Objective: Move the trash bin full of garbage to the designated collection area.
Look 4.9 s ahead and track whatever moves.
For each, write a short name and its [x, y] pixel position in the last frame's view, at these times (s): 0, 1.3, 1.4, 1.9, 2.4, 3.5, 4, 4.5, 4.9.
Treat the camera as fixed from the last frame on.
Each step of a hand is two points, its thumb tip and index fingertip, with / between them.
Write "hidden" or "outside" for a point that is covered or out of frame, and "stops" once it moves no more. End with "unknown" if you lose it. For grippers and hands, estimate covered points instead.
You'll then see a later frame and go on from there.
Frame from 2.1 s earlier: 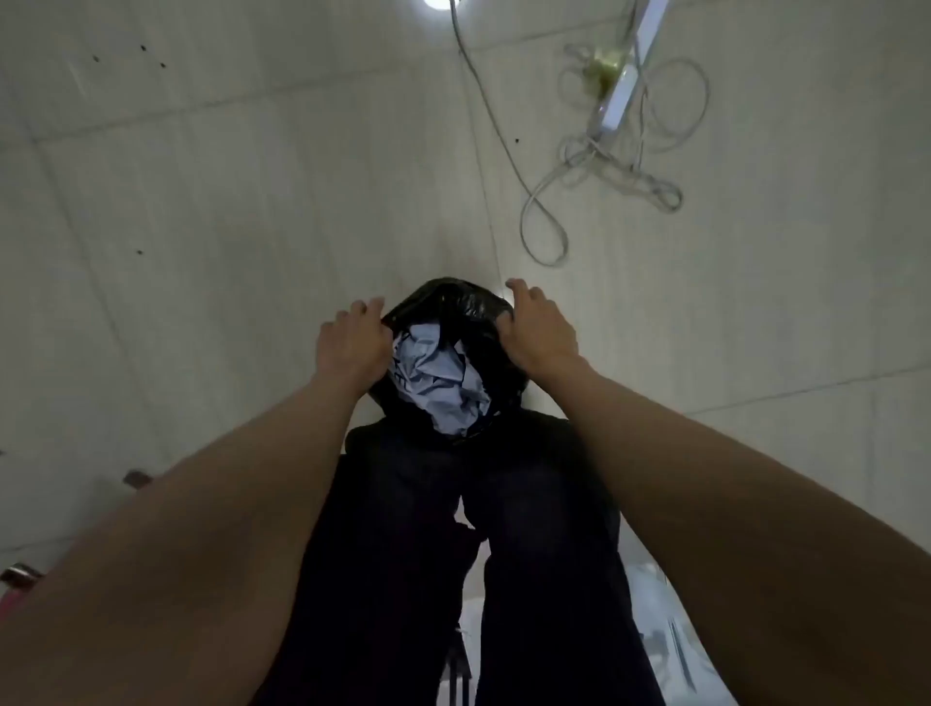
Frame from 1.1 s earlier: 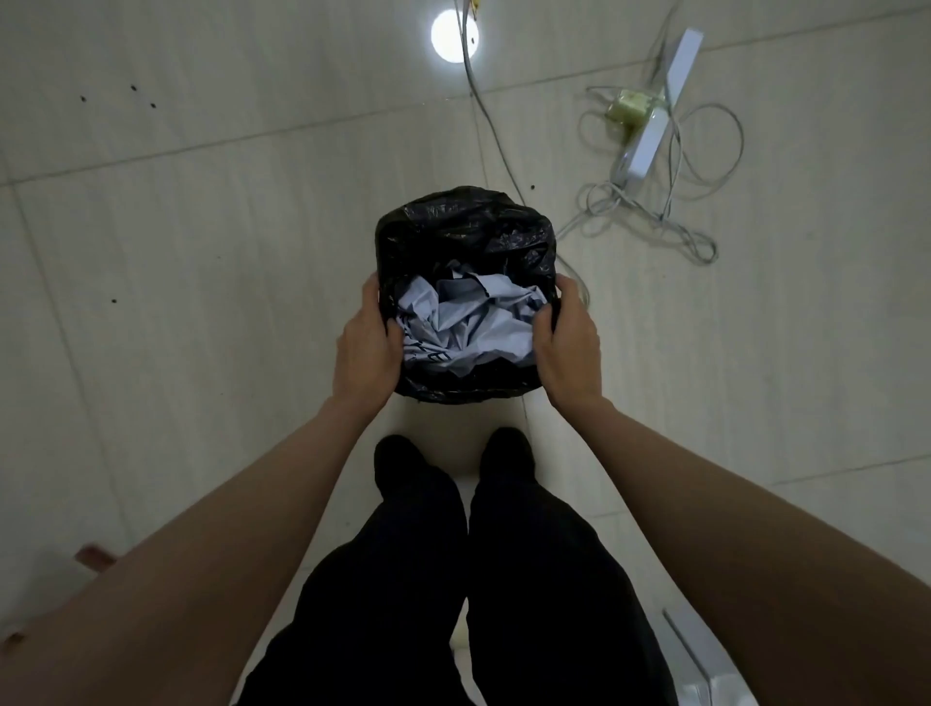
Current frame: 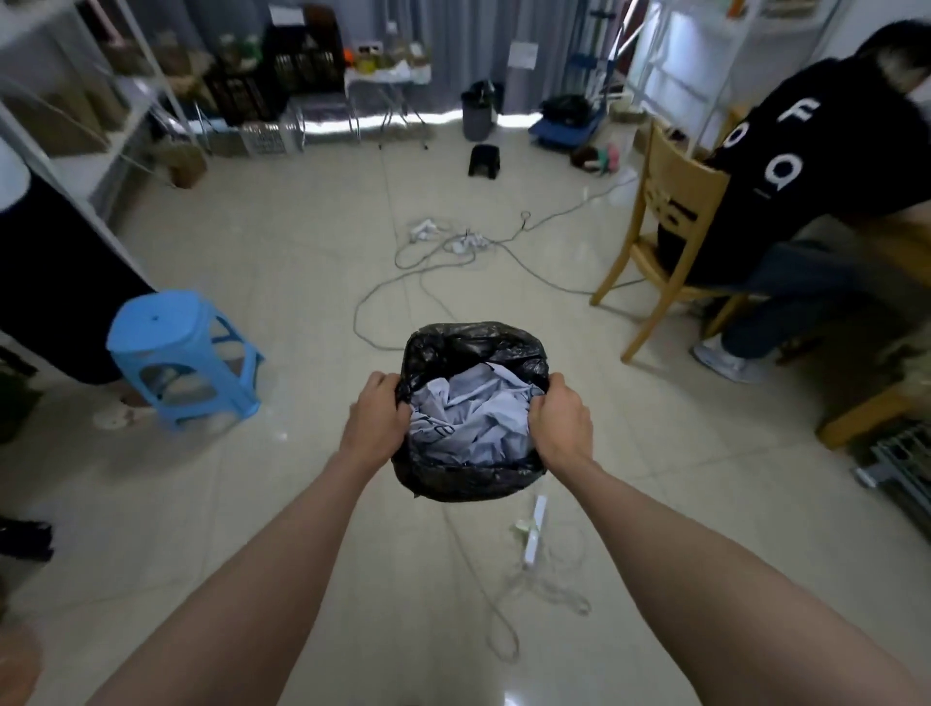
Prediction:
small dark square trash bin: [473, 413] [520, 75] [529, 62] [529, 26] outside outside outside outside outside
black garbage bag with blue drawstring: [473, 410] [520, 65] [528, 54] [527, 15] outside outside outside outside outside
left hand: [400, 399]/[401, 388] [478, 59]/[479, 60] [487, 49]/[487, 51] [493, 9]/[494, 13] outside outside outside outside outside
right hand: [546, 393]/[550, 393] [561, 47]/[563, 53] [567, 35]/[567, 40] outside/[558, 3] outside outside outside outside outside

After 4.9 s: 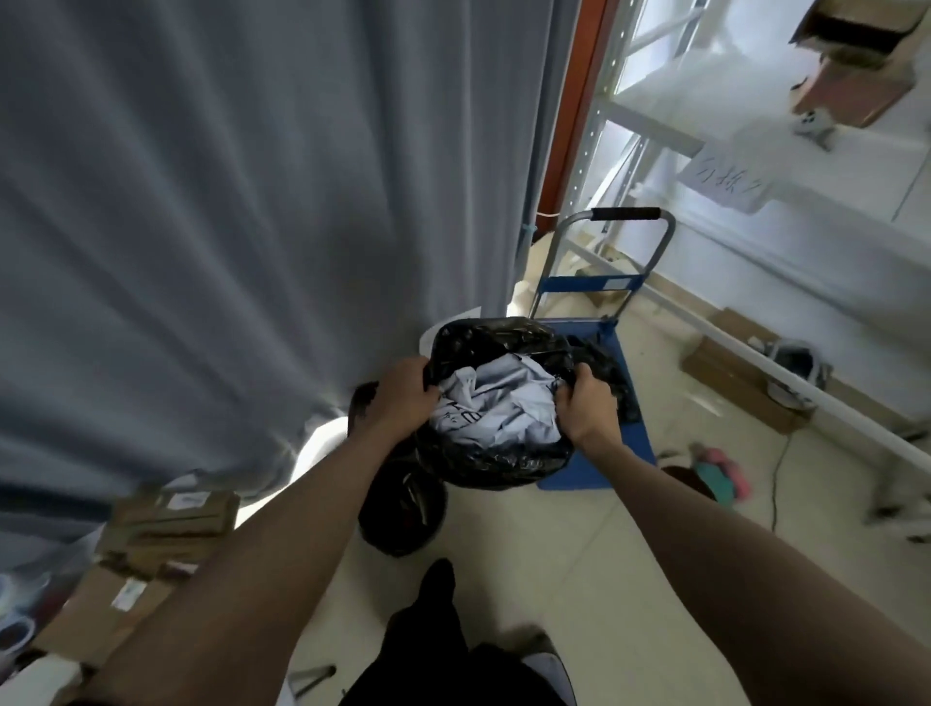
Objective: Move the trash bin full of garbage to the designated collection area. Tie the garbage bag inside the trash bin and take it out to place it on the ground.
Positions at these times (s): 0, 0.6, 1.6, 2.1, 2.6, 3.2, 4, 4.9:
small dark square trash bin: [498, 405] [525, 381] [486, 441] [483, 453] [487, 465] [487, 475] stops
black garbage bag with blue drawstring: [498, 400] [526, 370] [488, 440] [485, 453] [488, 465] stops
left hand: [440, 381]/[432, 380] [475, 363]/[476, 362] [457, 442]/[454, 438] [456, 454]/[450, 449] [457, 464]/[452, 457] [456, 468]/[449, 455] [460, 488]/[456, 485] [453, 453]/[442, 446]
right hand: [564, 381]/[570, 387] [579, 361]/[579, 357] [515, 426]/[516, 418] [511, 438]/[512, 432] [515, 450]/[515, 445] [519, 460]/[521, 461] [524, 478]/[524, 473] [524, 445]/[523, 447]

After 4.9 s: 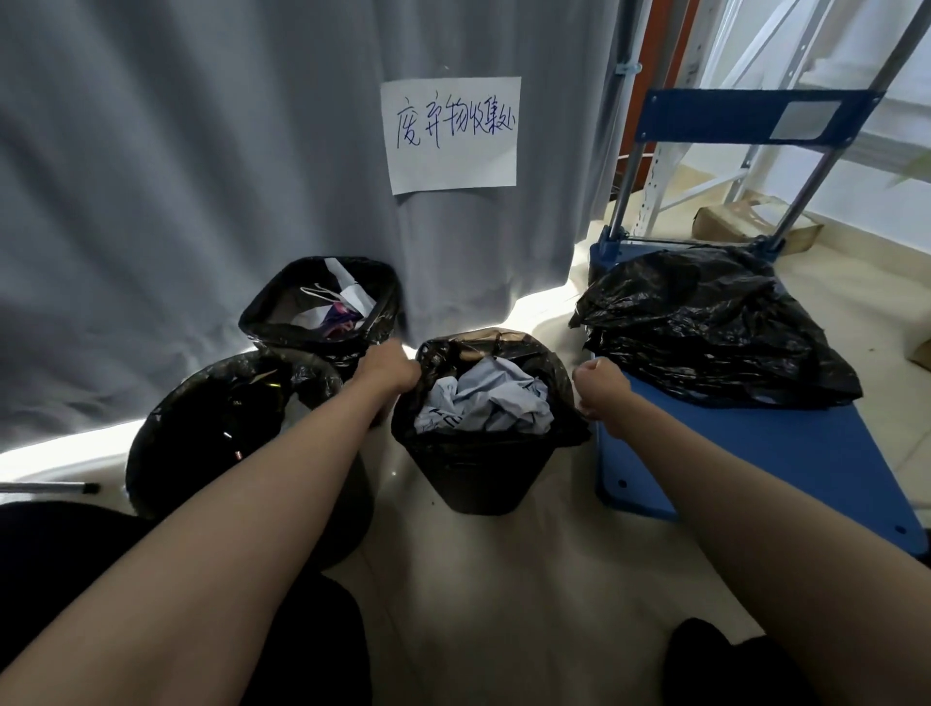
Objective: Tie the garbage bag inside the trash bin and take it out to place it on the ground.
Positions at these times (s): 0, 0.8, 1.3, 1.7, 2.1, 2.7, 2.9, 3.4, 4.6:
left hand: [413, 360]/[398, 352] [439, 349]/[436, 351] [433, 350]/[427, 363] [438, 351]/[431, 346] [430, 337]/[416, 318] [388, 361]/[381, 349] [396, 358]/[375, 345] [394, 382]/[378, 367] [452, 459]/[454, 428]
right hand: [576, 375]/[573, 383] [554, 335]/[554, 347] [532, 338]/[534, 359] [553, 338]/[543, 329] [534, 337]/[549, 325] [549, 360]/[568, 353] [569, 350]/[580, 349] [589, 361]/[592, 349] [604, 349]/[602, 339]

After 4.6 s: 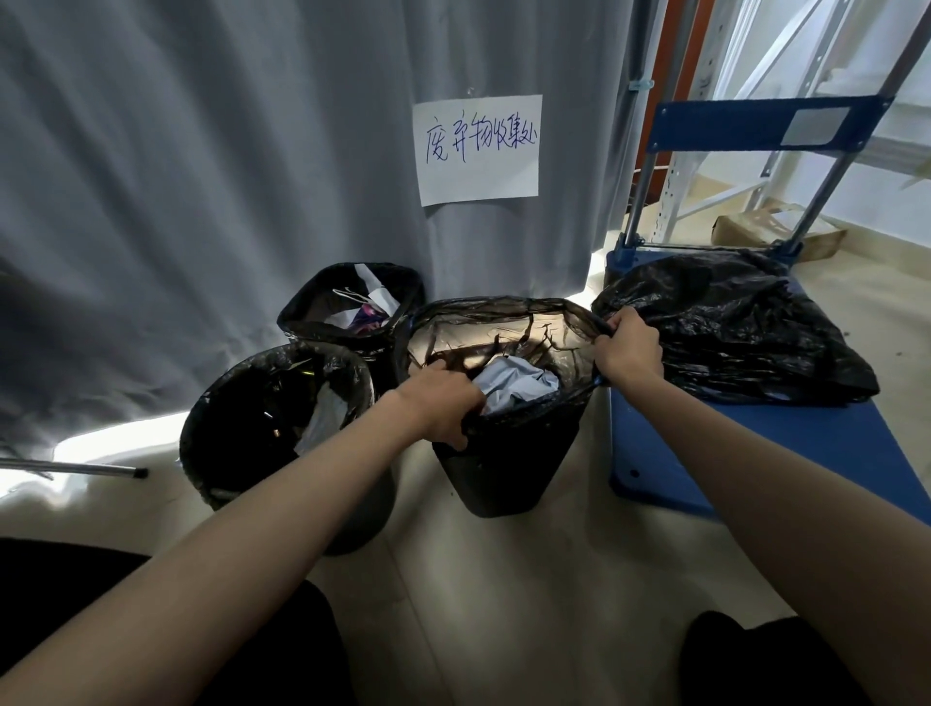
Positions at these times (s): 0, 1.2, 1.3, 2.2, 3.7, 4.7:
left hand: [468, 440]/[471, 412] [442, 335]/[405, 346] [435, 347]/[400, 357] [432, 319]/[421, 296] [502, 254]/[500, 255] [462, 321]/[462, 322]
right hand: [612, 339]/[610, 330] [562, 323]/[589, 320] [565, 312]/[584, 324] [609, 309]/[609, 299] [486, 287]/[486, 275] [533, 274]/[530, 273]

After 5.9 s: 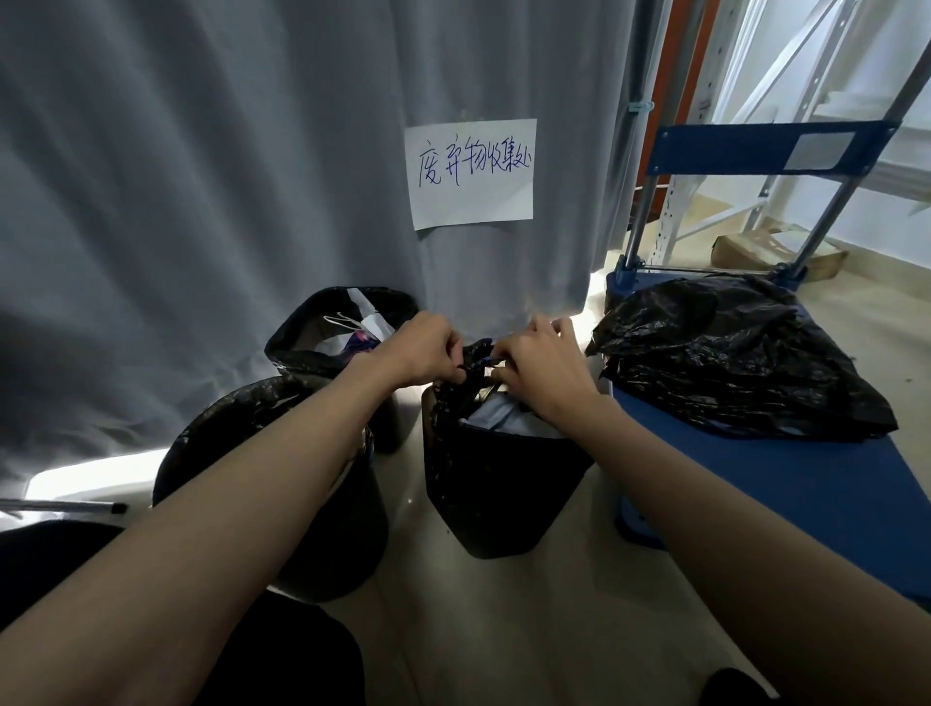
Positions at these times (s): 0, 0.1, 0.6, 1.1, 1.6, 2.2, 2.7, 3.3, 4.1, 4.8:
left hand: [455, 379]/[451, 375] [447, 381]/[448, 376] [446, 407]/[436, 390] [517, 338]/[502, 330] [556, 337]/[545, 341] [588, 395]/[563, 389] [558, 345]/[543, 346] [505, 259]/[506, 268] [525, 241]/[522, 251] [531, 236]/[523, 249]
right hand: [491, 360]/[490, 353] [483, 350]/[484, 351] [505, 321]/[506, 323] [587, 259]/[562, 311] [571, 403]/[598, 404] [582, 374]/[586, 368] [555, 396]/[559, 373] [551, 411]/[575, 399] [534, 382]/[538, 377] [507, 370]/[529, 369]

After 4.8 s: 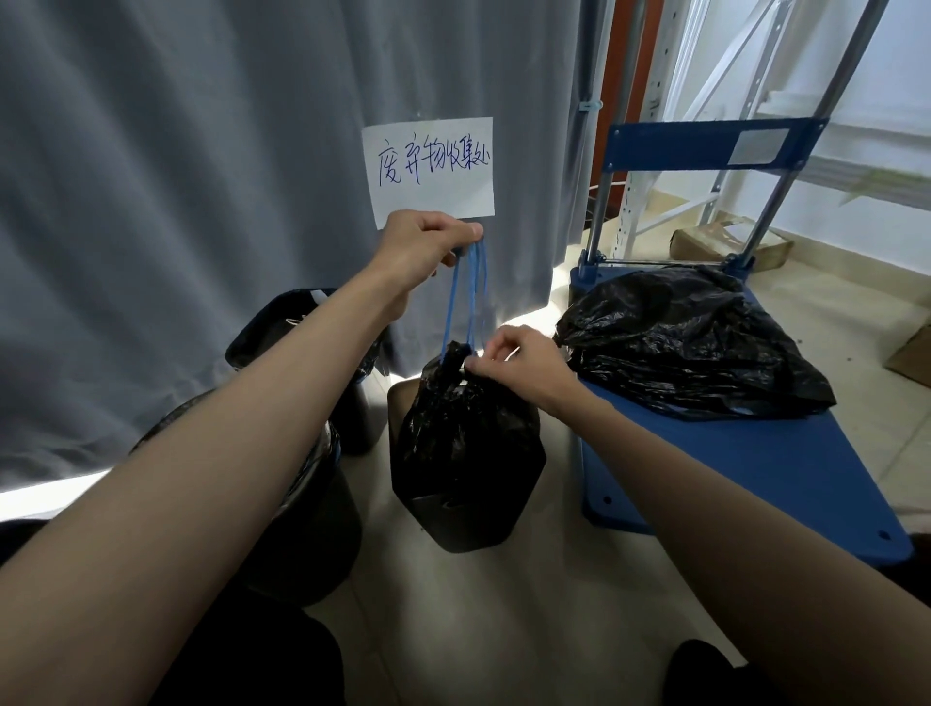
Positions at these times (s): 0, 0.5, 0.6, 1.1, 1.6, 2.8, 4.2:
left hand: [482, 230]/[475, 243] [462, 243]/[461, 252] [466, 236]/[465, 244] [451, 220]/[448, 228] [438, 220]/[433, 229] [472, 344]/[461, 331] [473, 343]/[475, 346]
right hand: [467, 363]/[489, 362] [495, 389]/[499, 390] [479, 385]/[495, 370] [465, 341]/[476, 330] [451, 333]/[451, 336] [468, 332]/[464, 355] [482, 331]/[502, 318]

